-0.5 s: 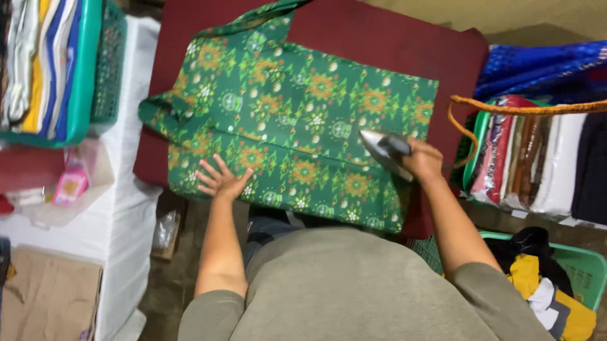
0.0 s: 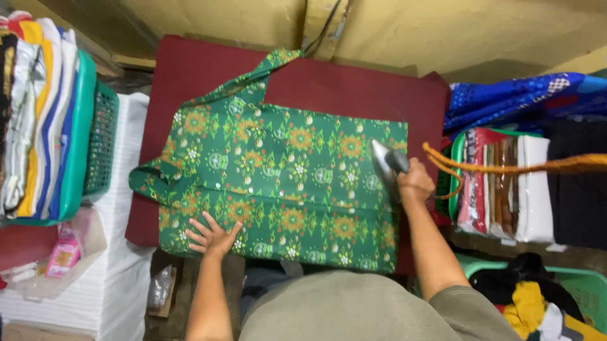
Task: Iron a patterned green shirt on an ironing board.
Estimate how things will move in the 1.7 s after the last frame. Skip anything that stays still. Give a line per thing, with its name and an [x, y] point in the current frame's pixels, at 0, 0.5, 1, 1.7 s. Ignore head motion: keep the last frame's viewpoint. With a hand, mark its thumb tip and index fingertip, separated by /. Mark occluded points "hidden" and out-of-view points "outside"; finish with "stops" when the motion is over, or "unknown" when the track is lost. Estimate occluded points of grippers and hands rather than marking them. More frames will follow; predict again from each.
silver clothes iron with dark handle: [390, 167] [409, 103] [393, 103] [393, 103]
left hand: [242, 224]/[202, 212] [244, 229]/[203, 219] [242, 230]/[202, 220] [208, 257]/[206, 251]
right hand: [406, 170]/[411, 165] [428, 109]/[435, 101] [408, 100]/[416, 80] [213, 119]/[202, 105]

